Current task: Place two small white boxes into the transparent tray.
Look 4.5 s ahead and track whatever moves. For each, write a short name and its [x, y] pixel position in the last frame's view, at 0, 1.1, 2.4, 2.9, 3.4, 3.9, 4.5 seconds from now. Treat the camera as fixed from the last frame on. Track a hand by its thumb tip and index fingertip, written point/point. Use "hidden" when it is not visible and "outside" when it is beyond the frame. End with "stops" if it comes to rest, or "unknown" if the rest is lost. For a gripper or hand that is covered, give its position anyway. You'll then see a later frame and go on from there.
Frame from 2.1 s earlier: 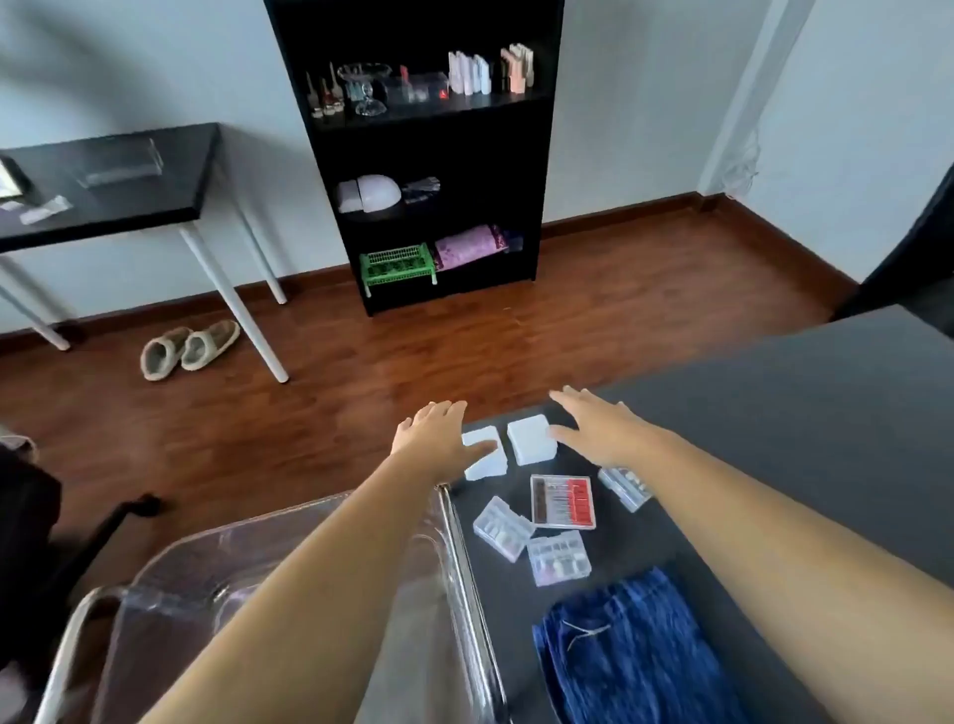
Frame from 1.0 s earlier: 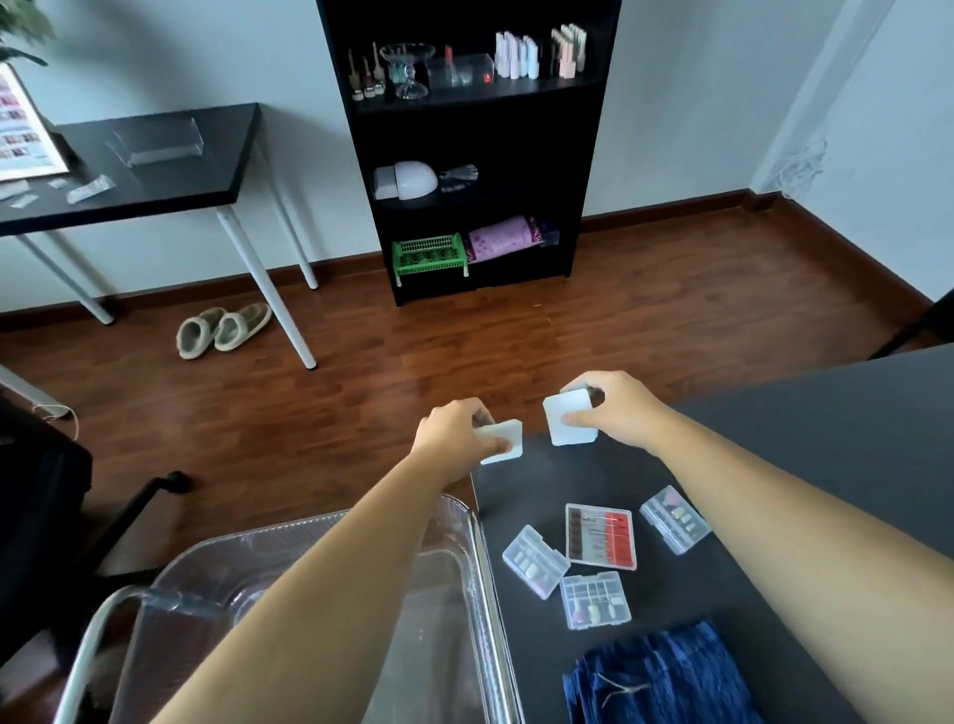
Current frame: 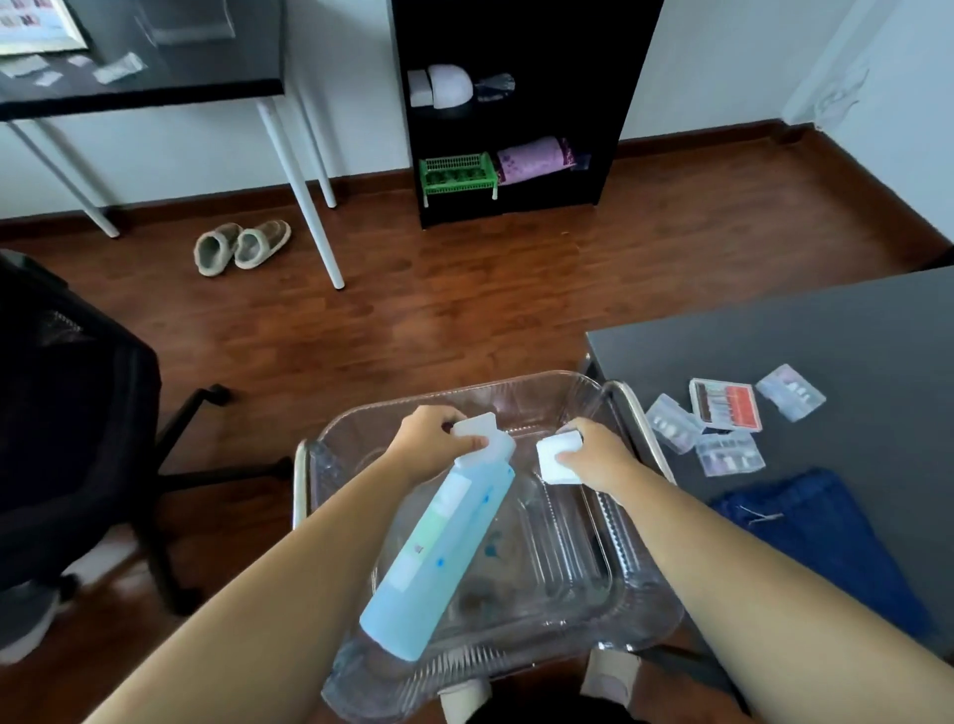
small white box: [477, 434] [479, 436] [481, 440] [560, 484] [561, 495] [562, 494] [569, 489]
left hand: [486, 442]/[473, 440] [489, 439]/[478, 437] [491, 442]/[481, 438] [559, 484]/[550, 473] [562, 498]/[540, 492] [560, 520]/[544, 475] [571, 509]/[537, 463]
right hand: [563, 457]/[559, 436] [557, 472]/[532, 426] [561, 459]/[538, 409] [605, 425]/[600, 369] [623, 430]/[609, 376] [625, 432]/[608, 385] [626, 433]/[607, 388]

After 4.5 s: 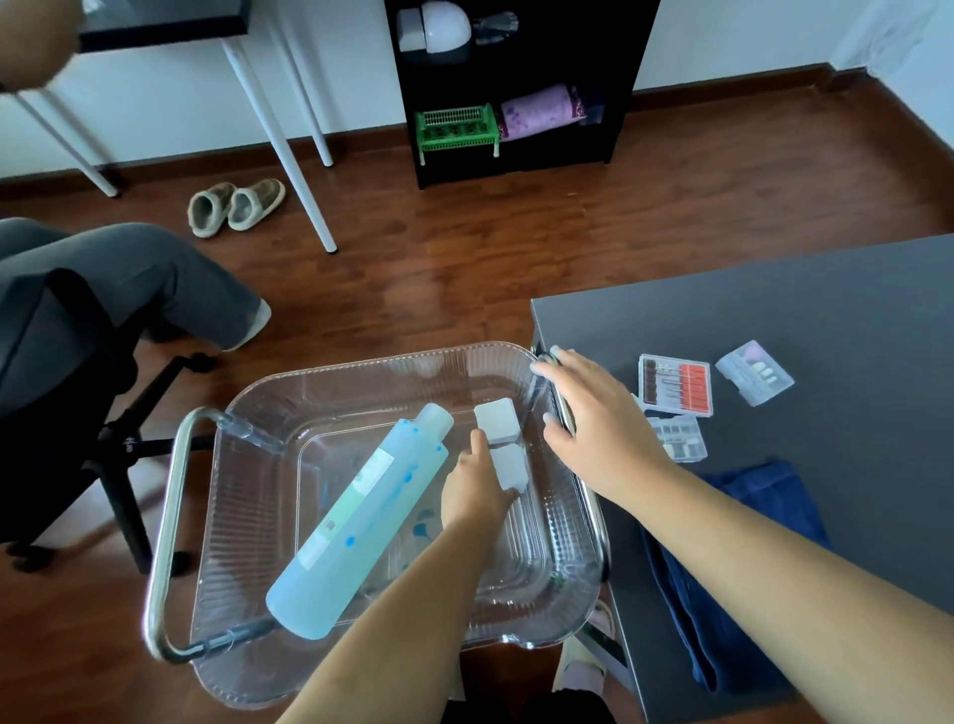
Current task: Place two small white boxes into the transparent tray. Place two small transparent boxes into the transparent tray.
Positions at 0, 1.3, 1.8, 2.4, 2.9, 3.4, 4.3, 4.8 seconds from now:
clear case with red contents: [675, 385] [675, 385] [675, 385] [669, 357] [531, 385] [495, 516] [517, 510] [517, 510]
small transparent box: [610, 403] [610, 403] [610, 403] [614, 377] [434, 382] [388, 509] [427, 514] [506, 521]
left hand: [512, 488]/[480, 438] [497, 397]/[488, 369] [604, 428]/[622, 363] [604, 394]/[610, 345] [437, 410]/[436, 356] [391, 528]/[396, 475] [427, 533]/[427, 483] [509, 542]/[500, 495]
right hand: [551, 411]/[535, 360] [592, 375]/[590, 328] [708, 387]/[705, 342] [671, 380]/[666, 326] [524, 427]/[521, 351] [496, 545]/[488, 486] [498, 466]/[482, 430] [562, 448]/[533, 399]

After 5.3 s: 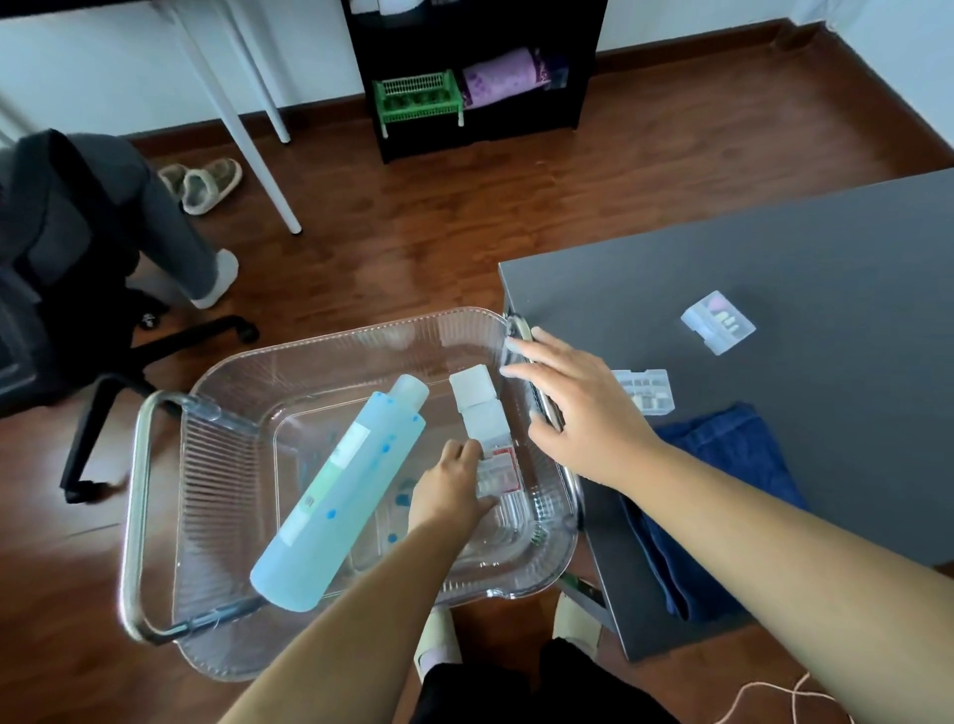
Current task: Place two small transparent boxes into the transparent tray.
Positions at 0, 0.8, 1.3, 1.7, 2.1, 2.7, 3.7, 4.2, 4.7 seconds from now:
small transparent box: [645, 393] [645, 393] [645, 393] [644, 372] [469, 368] [345, 544] [468, 528] [504, 522] [511, 515]
small transparent box: [718, 322] [718, 322] [711, 317] [720, 314] [568, 320] [482, 517] [495, 463] stops
left hand: [497, 495]/[479, 455] [476, 361]/[461, 334] [643, 416]/[633, 351] [632, 391]/[624, 347] [476, 394]/[459, 342] [348, 558]/[348, 506] [463, 544]/[450, 497] [514, 534]/[479, 492] [512, 518]/[476, 496]
right hand: [537, 409]/[504, 370] [609, 344]/[605, 305] [707, 330]/[722, 302] [726, 336]/[736, 316] [564, 349]/[572, 318] [487, 526]/[472, 494] [519, 417]/[503, 385] [532, 413]/[517, 424] [530, 415]/[521, 429]

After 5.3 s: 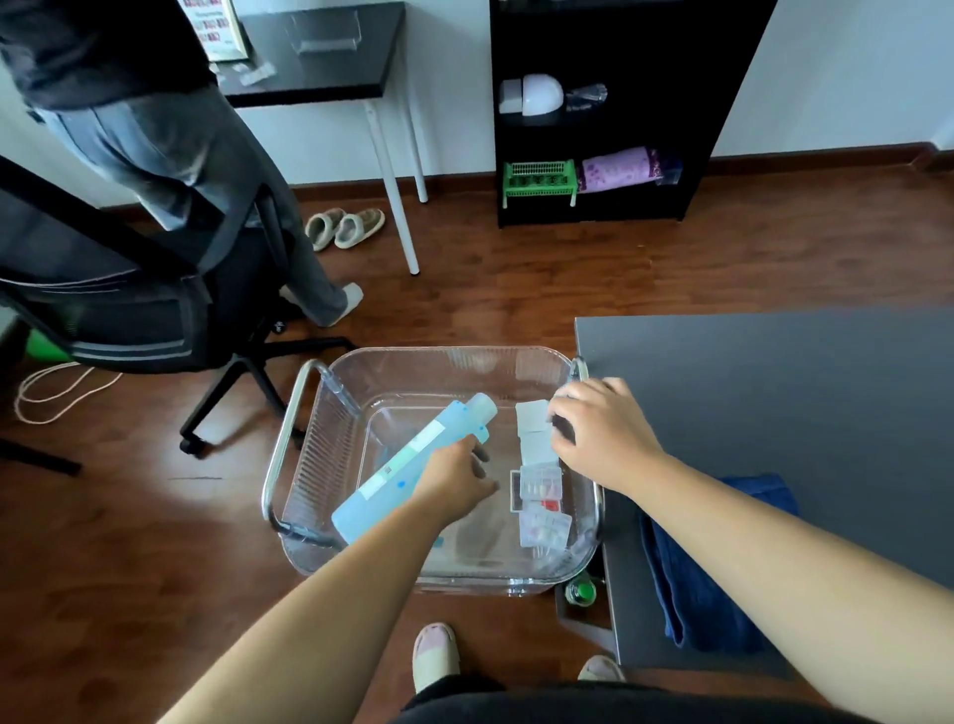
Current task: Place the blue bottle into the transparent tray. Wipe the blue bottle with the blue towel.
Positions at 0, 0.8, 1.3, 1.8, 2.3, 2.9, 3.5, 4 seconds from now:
light blue bottle: [408, 472] [408, 472] [408, 472] [414, 476] [411, 453] [386, 409] [390, 419] [390, 419]
left hand: [498, 482]/[485, 462] [422, 482]/[417, 435] [418, 470]/[401, 424] [443, 443]/[435, 434] [432, 415]/[414, 401] [399, 429]/[369, 384] [438, 368]/[414, 278] [689, 512]/[708, 434]
right hand: [556, 421]/[553, 422] [544, 525]/[541, 512] [492, 477]/[508, 468] [458, 435]/[467, 441] [432, 398]/[449, 404] [403, 424]/[419, 371] [495, 368]/[501, 324] [737, 526]/[754, 463]

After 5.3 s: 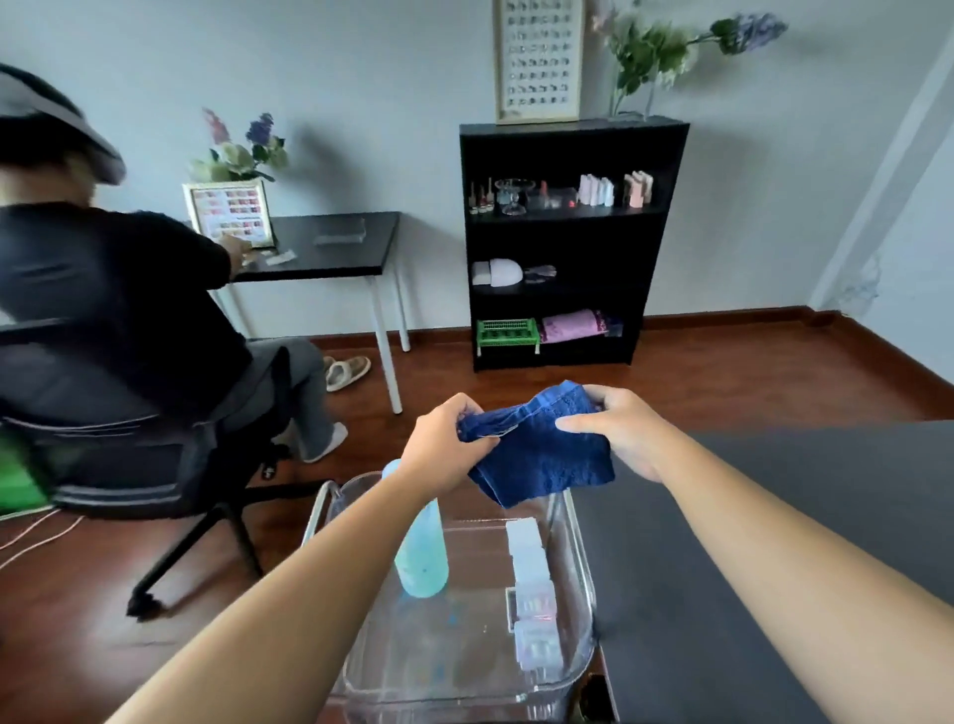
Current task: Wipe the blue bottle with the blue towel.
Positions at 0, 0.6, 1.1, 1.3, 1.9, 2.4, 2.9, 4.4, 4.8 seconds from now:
light blue bottle: [419, 540] [419, 540] [390, 511] [391, 514] [392, 512] [395, 510] [393, 502] [407, 502] [406, 508]
dark blue towel: [537, 445] [432, 528] [426, 515] [417, 516] [419, 515] [420, 531] [407, 518] [419, 515] [433, 517]
left hand: [496, 437]/[484, 427] [393, 558]/[373, 539] [410, 484]/[403, 453] [414, 481]/[402, 454] [407, 476]/[400, 445] [409, 485]/[409, 449] [413, 471]/[393, 460] [424, 474]/[404, 457] [409, 483]/[410, 444]
right hand: [558, 428]/[553, 404] [443, 496]/[440, 481] [435, 478]/[443, 466] [434, 483]/[426, 476] [394, 503]/[410, 449] [424, 488]/[413, 450] [419, 489]/[413, 451] [433, 489]/[425, 456] [432, 470]/[417, 442]

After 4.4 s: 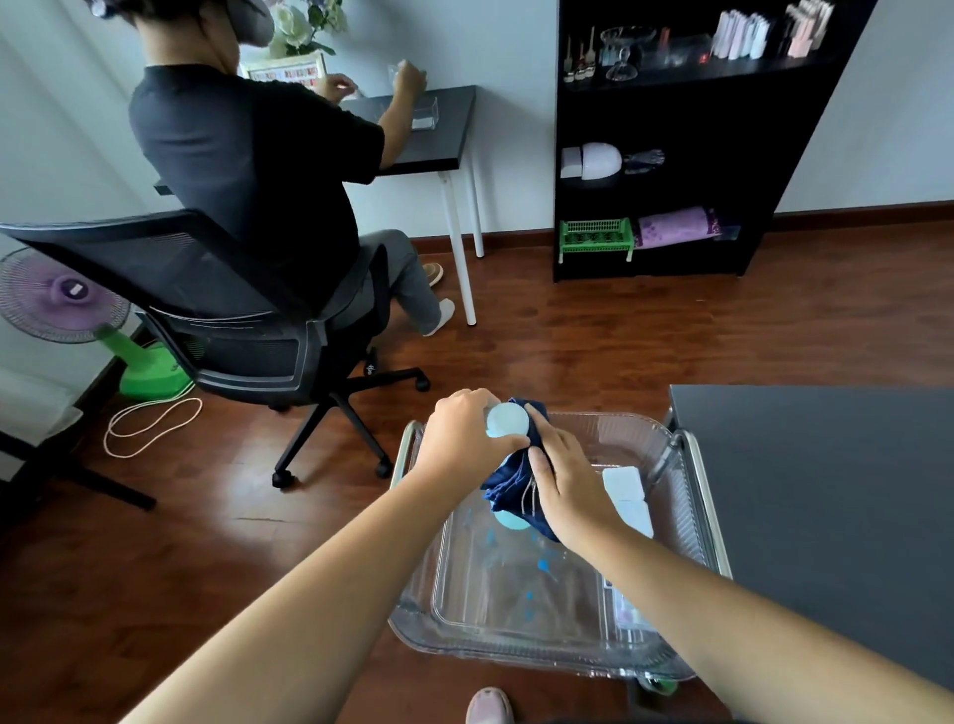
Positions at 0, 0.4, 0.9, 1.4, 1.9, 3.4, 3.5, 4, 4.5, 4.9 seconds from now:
dark blue towel: [519, 478] [536, 482] [543, 477] [523, 479] [522, 481] [543, 515] [543, 498] [537, 499] [550, 504] [540, 448]
left hand: [525, 432]/[499, 407] [507, 440]/[507, 392] [517, 444]/[511, 397] [514, 439]/[495, 405] [518, 438]/[495, 414] [515, 445]/[522, 400] [517, 447]/[522, 398] [517, 446]/[517, 398] [502, 442]/[517, 397] [516, 439]/[509, 394]
right hand: [534, 445]/[524, 406] [533, 424]/[514, 390] [532, 420]/[508, 392] [530, 437]/[511, 402] [536, 448]/[527, 404] [562, 465]/[554, 432] [555, 447]/[547, 411] [550, 467]/[547, 422] [566, 458]/[543, 429] [539, 445]/[536, 394]

